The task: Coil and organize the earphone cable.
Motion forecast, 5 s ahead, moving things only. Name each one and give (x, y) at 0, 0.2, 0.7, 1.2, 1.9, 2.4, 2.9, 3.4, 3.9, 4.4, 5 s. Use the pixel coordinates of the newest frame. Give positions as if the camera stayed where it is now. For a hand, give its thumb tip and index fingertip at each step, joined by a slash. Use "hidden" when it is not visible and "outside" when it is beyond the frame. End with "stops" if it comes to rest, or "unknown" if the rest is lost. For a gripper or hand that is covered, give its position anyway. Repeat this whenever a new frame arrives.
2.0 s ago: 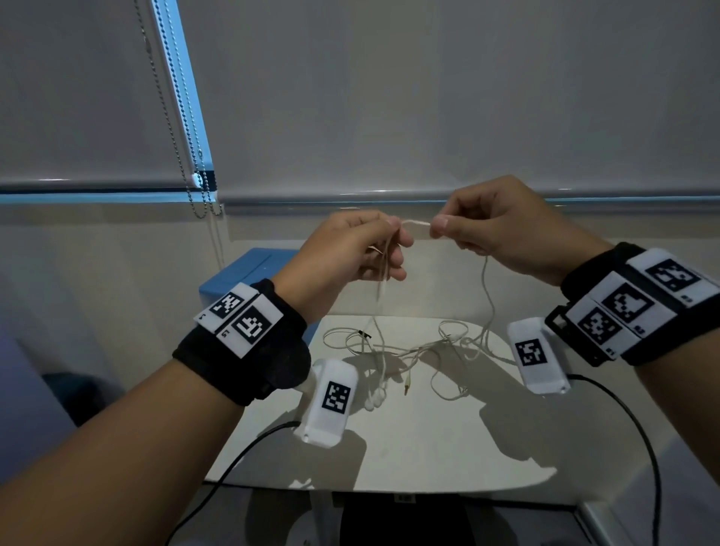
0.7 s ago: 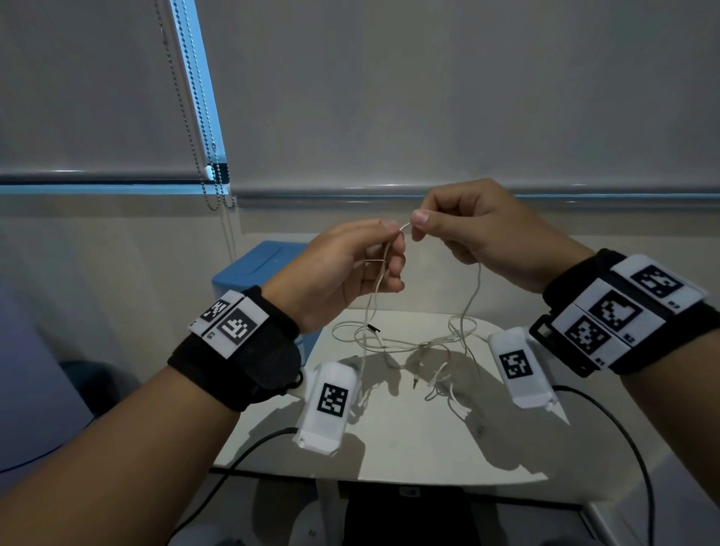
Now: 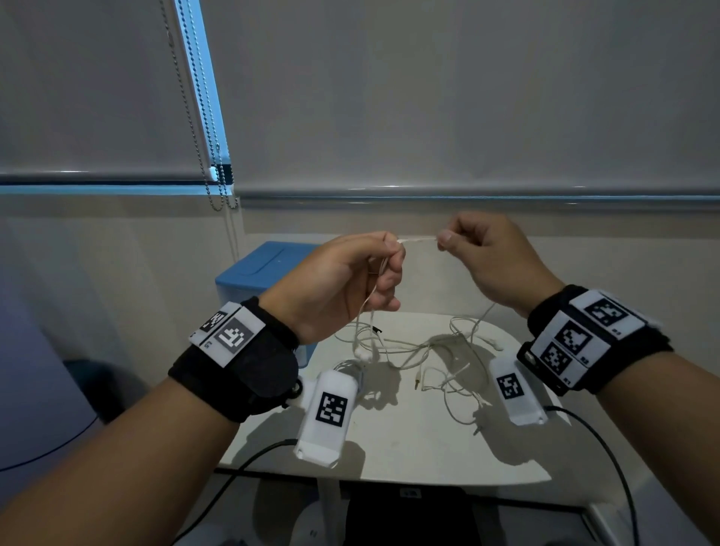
white earphones: (388, 259) (403, 284) (416, 243) (361, 273) (372, 271) (397, 239) (350, 210) (377, 230) (362, 245) (390, 236) (351, 233)
left hand: (397, 252)/(398, 271) (399, 284)/(401, 311) (389, 256)/(380, 278) (359, 239)/(371, 226) (384, 231)/(411, 232) (380, 238)/(408, 252) (330, 178)/(365, 178) (370, 232)/(387, 257) (364, 219)/(387, 210) (375, 234)/(401, 250) (353, 223)/(375, 220)
right hand: (440, 234)/(443, 251) (471, 207)/(467, 224) (454, 221)/(451, 239) (390, 312)/(399, 336) (408, 253)/(411, 279) (422, 209)/(430, 242) (404, 248)/(407, 276) (384, 233)/(395, 255) (386, 266)/(384, 287) (410, 208)/(413, 234) (369, 280)/(380, 304)

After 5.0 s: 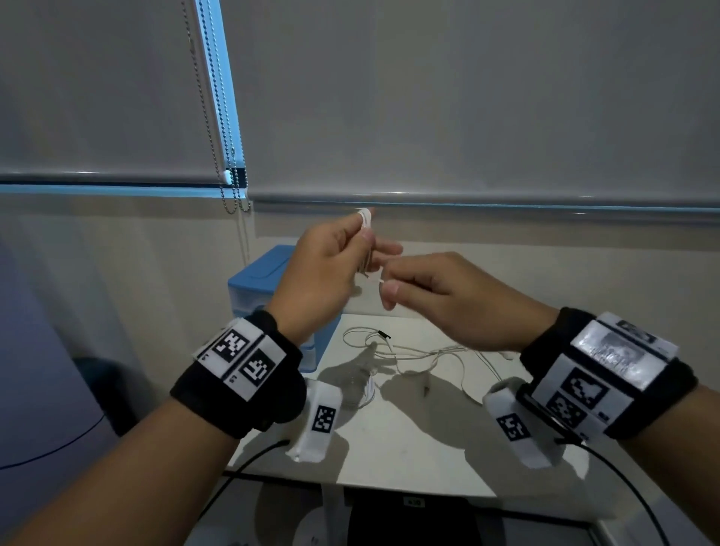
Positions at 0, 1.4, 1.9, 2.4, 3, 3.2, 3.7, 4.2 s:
white earphones: (367, 239) (379, 280) (397, 273) (394, 282) (381, 295) (382, 303) (382, 315) (384, 329)
beige flat-cable earphones: (409, 352) (409, 352) (409, 352) (409, 352) (409, 352) (409, 352) (438, 343) (485, 306)
left hand: (368, 229)/(391, 226) (372, 262)/(378, 259) (389, 259)/(393, 255) (383, 268)/(389, 261) (379, 285)/(383, 269) (382, 301)/(385, 283) (373, 304)/(381, 299) (380, 324)/(382, 315)
right hand: (384, 285)/(394, 310) (411, 275)/(416, 284) (405, 273)/(406, 252) (414, 288)/(423, 264) (419, 320)/(410, 306) (415, 365)/(405, 330) (454, 355)/(458, 357) (480, 295)/(482, 309)

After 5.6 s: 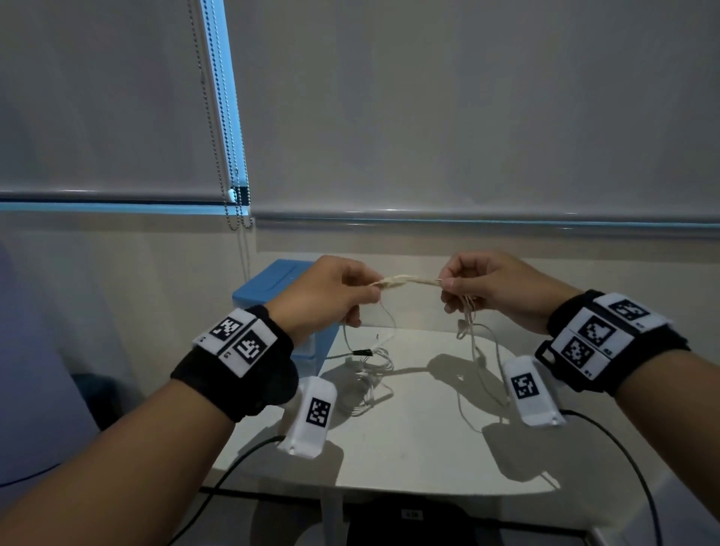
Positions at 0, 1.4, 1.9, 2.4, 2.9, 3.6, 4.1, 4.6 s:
beige flat-cable earphones: (411, 281) (471, 297) (466, 301) (449, 285) (438, 284) (459, 286) (448, 272) (449, 257)
left hand: (377, 291)/(385, 291) (410, 258)/(431, 257) (423, 267)/(439, 266) (424, 240)/(441, 241) (422, 223)/(426, 251) (423, 238)/(427, 260) (413, 228)/(422, 253) (422, 229)/(424, 258)
right hand: (444, 285)/(443, 288) (459, 279)/(462, 280) (467, 278)/(458, 278) (458, 250)/(462, 257) (450, 205)/(452, 213) (459, 282)/(444, 269) (421, 280)/(403, 257) (430, 253)/(424, 250)

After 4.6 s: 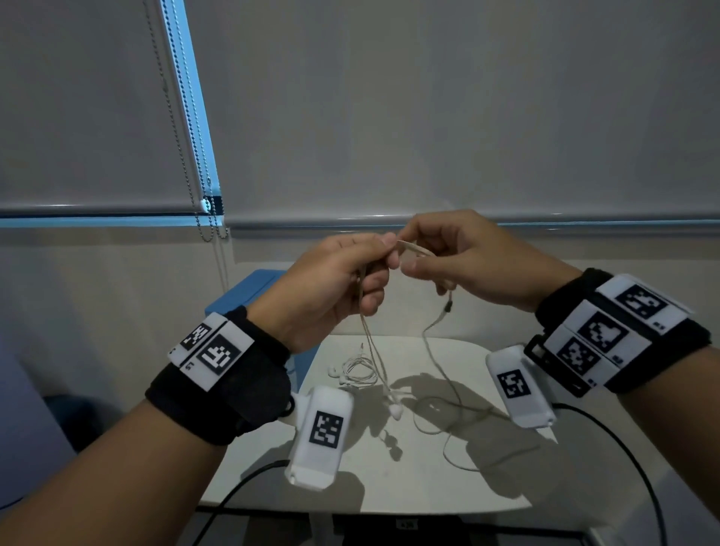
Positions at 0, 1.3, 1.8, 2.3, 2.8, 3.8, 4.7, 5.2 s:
beige flat-cable earphones: (399, 276) (343, 293) (391, 298) (351, 293) (389, 288) (337, 267) (379, 262) (365, 245)
left hand: (392, 238)/(394, 268) (338, 258)/(359, 248) (386, 287)/(408, 319) (346, 253)/(355, 239) (378, 276)/(409, 296) (332, 223)/(351, 217) (378, 225)/(401, 252) (359, 205)/(377, 196)
right hand: (402, 262)/(396, 259) (377, 326)/(394, 356) (404, 284)/(445, 297) (365, 352)/(391, 378) (415, 246)/(433, 276) (375, 316)/(373, 349) (431, 246)/(434, 270) (392, 299)/(396, 326)

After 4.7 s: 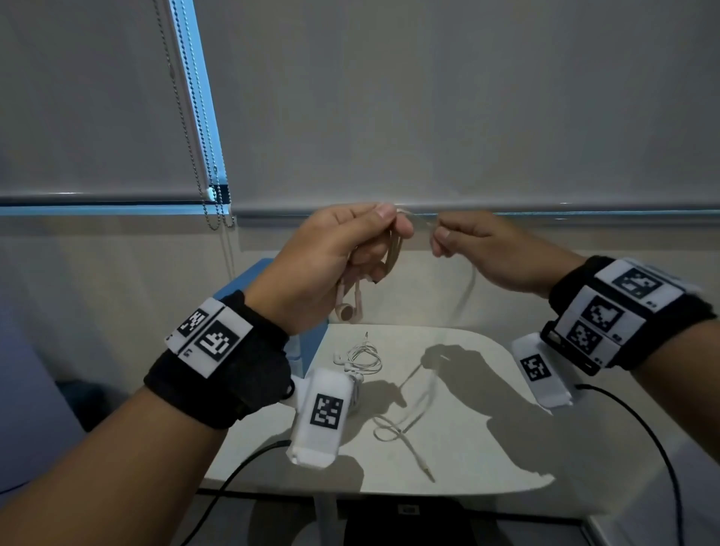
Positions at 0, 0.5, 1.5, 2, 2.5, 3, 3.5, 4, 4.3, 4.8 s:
beige flat-cable earphones: (385, 248) (372, 230) (360, 238) (398, 273) (358, 257) (377, 287) (376, 300) (395, 296) (389, 293) (391, 288)
left hand: (385, 210)/(408, 237) (366, 190)/(384, 182) (358, 196)/(374, 189) (387, 255)/(406, 285) (356, 234)/(373, 221) (382, 255)/(400, 297) (385, 259)/(399, 278) (391, 280)/(395, 269) (380, 273)/(387, 268) (384, 265)/(391, 257)
right hand: (437, 233)/(439, 257) (398, 285)/(402, 311) (388, 286)/(397, 316) (429, 233)/(435, 259) (388, 317)/(389, 340) (396, 268)/(388, 257) (396, 265)/(393, 265) (401, 269)/(405, 277) (406, 268)/(399, 268) (400, 289)/(393, 289)

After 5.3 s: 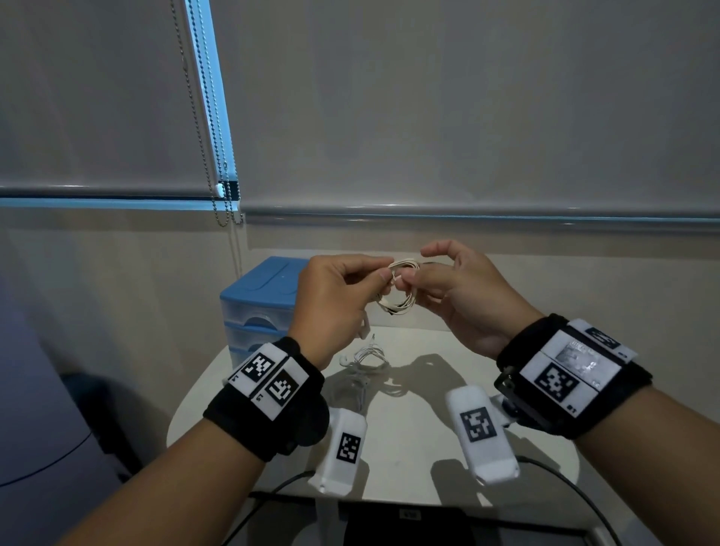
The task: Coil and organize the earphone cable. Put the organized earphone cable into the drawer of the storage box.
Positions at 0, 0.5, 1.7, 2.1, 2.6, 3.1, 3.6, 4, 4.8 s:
beige flat-cable earphones: (397, 287) (393, 306) (437, 341) (416, 395) (420, 422) stops
left hand: (387, 271)/(393, 259) (384, 287)/(389, 279) (425, 338)/(429, 334) (402, 401)/(406, 394) (402, 409)/(402, 408) (407, 421)/(401, 414) (341, 302)/(350, 290) (247, 294)/(244, 289) (257, 310)/(255, 302)
right hand: (404, 274)/(422, 249) (403, 313)/(407, 279) (447, 343)/(441, 331) (432, 401)/(420, 393) (442, 379)/(448, 384) (435, 420)/(433, 401) (404, 340)/(407, 340) (298, 315)/(299, 284) (295, 304)/(295, 287)

